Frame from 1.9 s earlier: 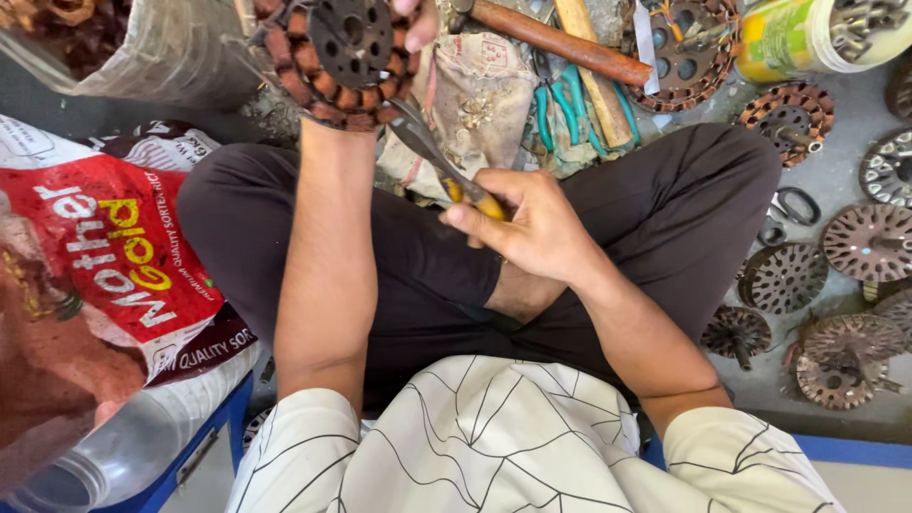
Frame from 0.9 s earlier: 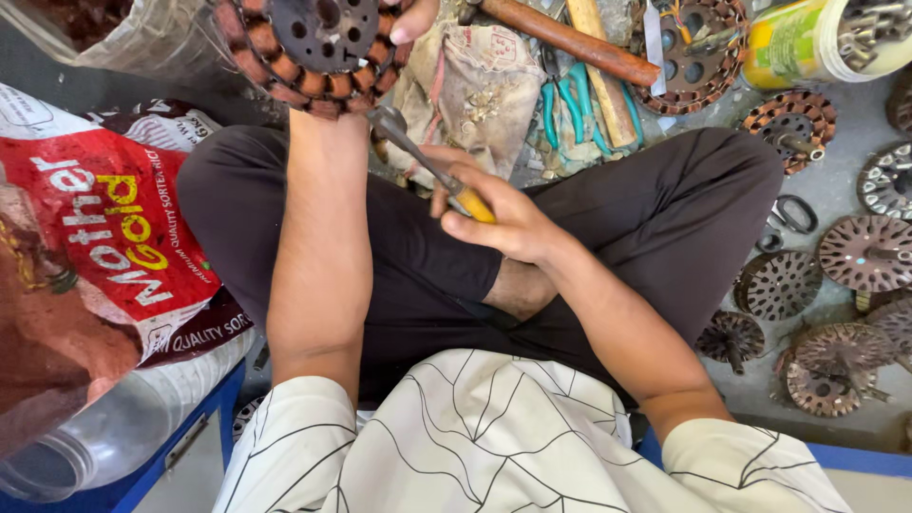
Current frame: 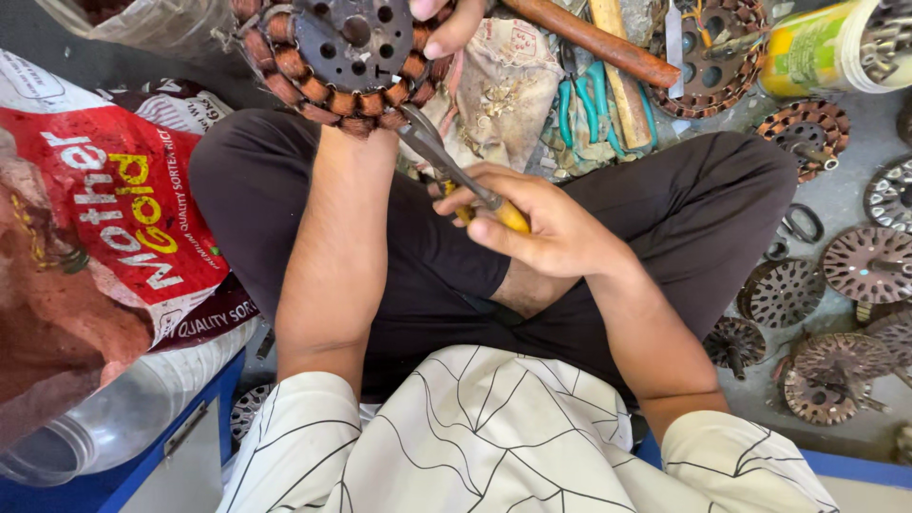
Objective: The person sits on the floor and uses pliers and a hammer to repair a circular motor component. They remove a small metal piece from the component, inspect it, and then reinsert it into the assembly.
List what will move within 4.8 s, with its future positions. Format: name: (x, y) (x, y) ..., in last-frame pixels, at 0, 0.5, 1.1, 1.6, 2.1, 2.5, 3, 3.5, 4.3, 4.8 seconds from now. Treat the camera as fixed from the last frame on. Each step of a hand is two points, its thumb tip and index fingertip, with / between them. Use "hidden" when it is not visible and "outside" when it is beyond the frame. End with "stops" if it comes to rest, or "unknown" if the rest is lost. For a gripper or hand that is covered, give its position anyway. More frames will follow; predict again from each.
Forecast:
copper-wound motor stator: (346, 37) (381, 33) (361, 9) (410, 15) (449, 10) (472, 9) (403, 14) (413, 10) outside outside
yellow-handled pliers: (459, 174) (462, 168) (472, 186) (481, 151) (486, 141) (506, 127) (488, 167) (478, 181) (520, 134) (555, 131)
left hand: (335, 4)/(417, 18) outside/(440, 12) outside outside outside outside outside outside outside outside
right hand: (470, 230)/(447, 211) (462, 195)/(470, 224) (489, 219)/(469, 245) (509, 185)/(475, 206) (489, 186)/(477, 176) (507, 150)/(494, 137) (515, 203)/(463, 212) (514, 188)/(452, 213) (513, 173)/(541, 143) unknown

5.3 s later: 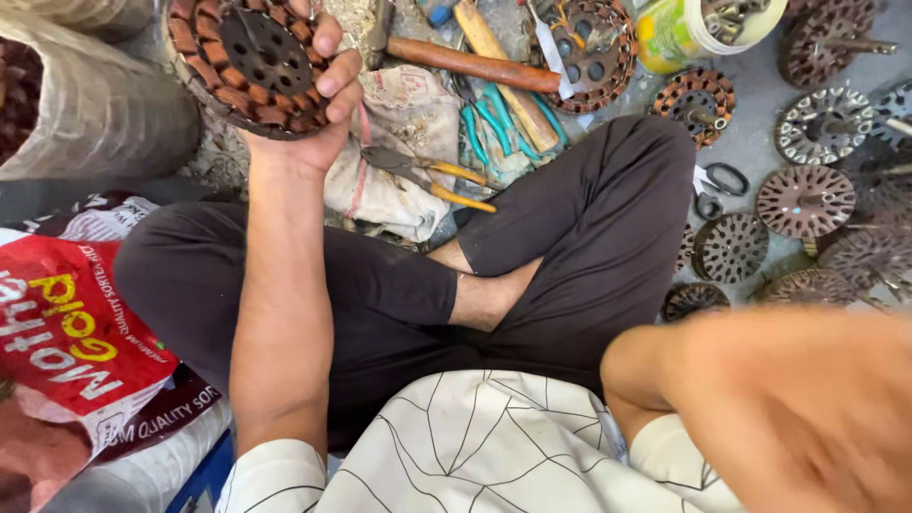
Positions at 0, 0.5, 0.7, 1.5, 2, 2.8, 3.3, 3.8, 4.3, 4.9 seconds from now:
copper-wound motor stator: (254, 57) (269, 60) (275, 62) (278, 63) (278, 63) (446, 118) (461, 113) (452, 135) (454, 133) (447, 145)
left hand: (244, 33)/(296, 29) (250, 30)/(309, 30) (258, 31)/(314, 30) (265, 29)/(319, 33) (264, 31)/(320, 35) (405, 62)/(451, 55) (419, 63)/(431, 34) (456, 88)/(452, 65) (438, 77)/(437, 58) (415, 98)/(420, 58)

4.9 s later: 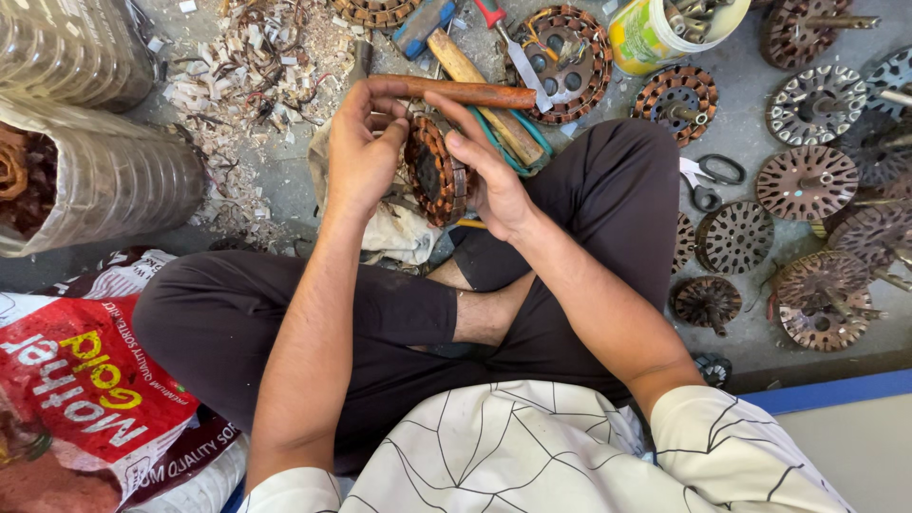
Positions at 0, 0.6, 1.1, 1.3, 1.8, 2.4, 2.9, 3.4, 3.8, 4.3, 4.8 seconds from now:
copper-wound motor stator: (435, 170) (439, 174) (437, 186) (437, 185) (432, 216) (442, 193) (440, 193) (440, 193) (447, 190) (453, 185) (453, 183)
left hand: (402, 127)/(402, 89) (370, 121)/(382, 83) (351, 111)/(351, 73) (350, 108)/(336, 74) (269, 89)/(252, 52) (318, 67)/(313, 58) (313, 77)/(312, 54) (315, 71)/(310, 52) (316, 69)/(271, 32) (323, 67)/(301, 38) (325, 67)/(299, 40)
right hand: (454, 137)/(431, 98) (463, 131)/(418, 115) (457, 147)/(402, 142) (457, 147)/(403, 143) (439, 187)/(391, 173) (457, 163)/(404, 151) (455, 163)/(404, 150) (455, 162)/(405, 150) (463, 155)/(413, 146) (486, 134)/(414, 137) (488, 131)/(414, 136)

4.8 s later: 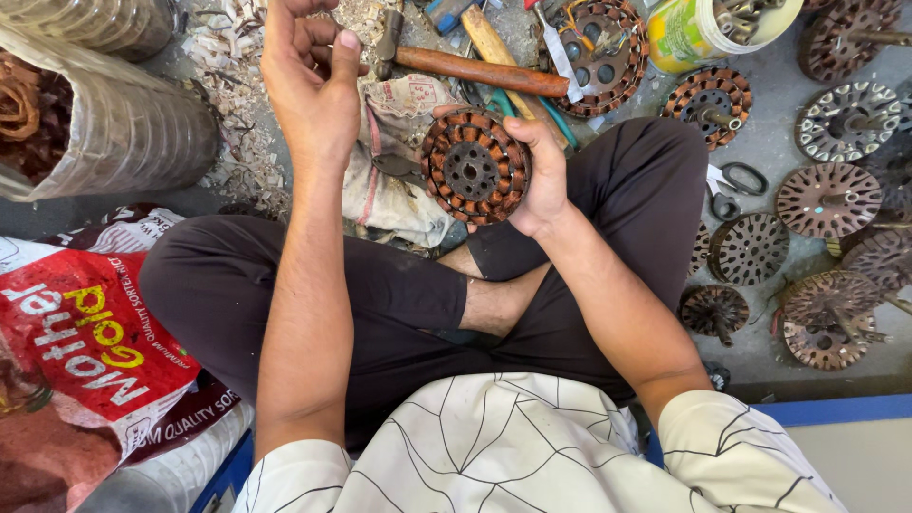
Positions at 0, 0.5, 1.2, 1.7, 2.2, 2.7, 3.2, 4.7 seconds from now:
left hand: (353, 34)/(330, 3) (346, 36)/(324, 10) (359, 35)/(316, 31) (360, 44)/(326, 20) (367, 44)/(355, 35) (343, 49)/(359, 23) (337, 60)/(359, 49) (353, 43)/(329, 28)
right hand: (518, 117)/(438, 115) (508, 122)/(436, 119) (501, 122)/(434, 119) stops

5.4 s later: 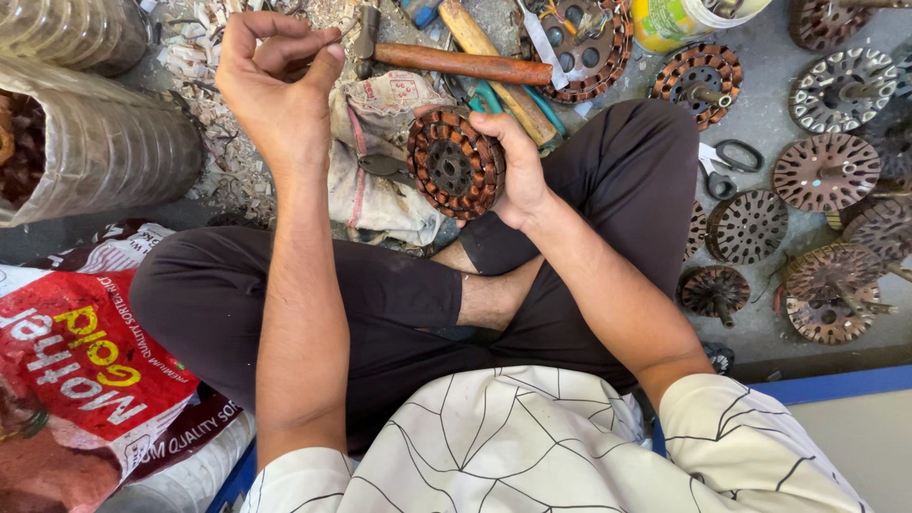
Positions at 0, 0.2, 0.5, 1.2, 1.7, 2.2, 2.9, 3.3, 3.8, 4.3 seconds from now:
left hand: (334, 45)/(298, 29) (332, 45)/(301, 31) (323, 49)/(301, 28) (317, 69)/(312, 25) (307, 71)/(323, 36) (319, 54)/(296, 26) (321, 65)/(314, 33) (312, 65)/(301, 19) (311, 64)/(292, 9) (318, 68)/(297, 21)

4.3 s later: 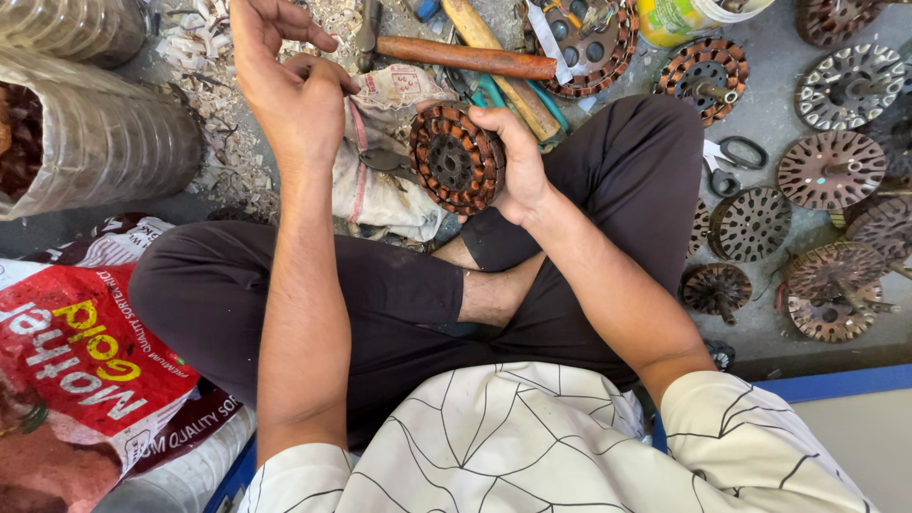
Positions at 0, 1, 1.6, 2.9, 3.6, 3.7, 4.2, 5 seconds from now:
copper-wound motor stator: (456, 158) (457, 157) (457, 157) (458, 156) (412, 97) (399, 85) (399, 90) (383, 84)
left hand: (319, 61)/(298, 12) (312, 55)/outside (319, 50)/(280, 3) (328, 53)/(288, 13) (338, 24)/(410, 31) (302, 25)/(415, 29) (328, 45)/(409, 52) (305, 40)/(384, 41)
right hand: (481, 107)/(423, 110) (485, 108)/(425, 110) (483, 105)/(424, 108) (482, 106)/(424, 110) (473, 124)/(444, 66) (462, 132)/(439, 80) (414, 152)/(422, 137) (370, 399)/(428, 335)

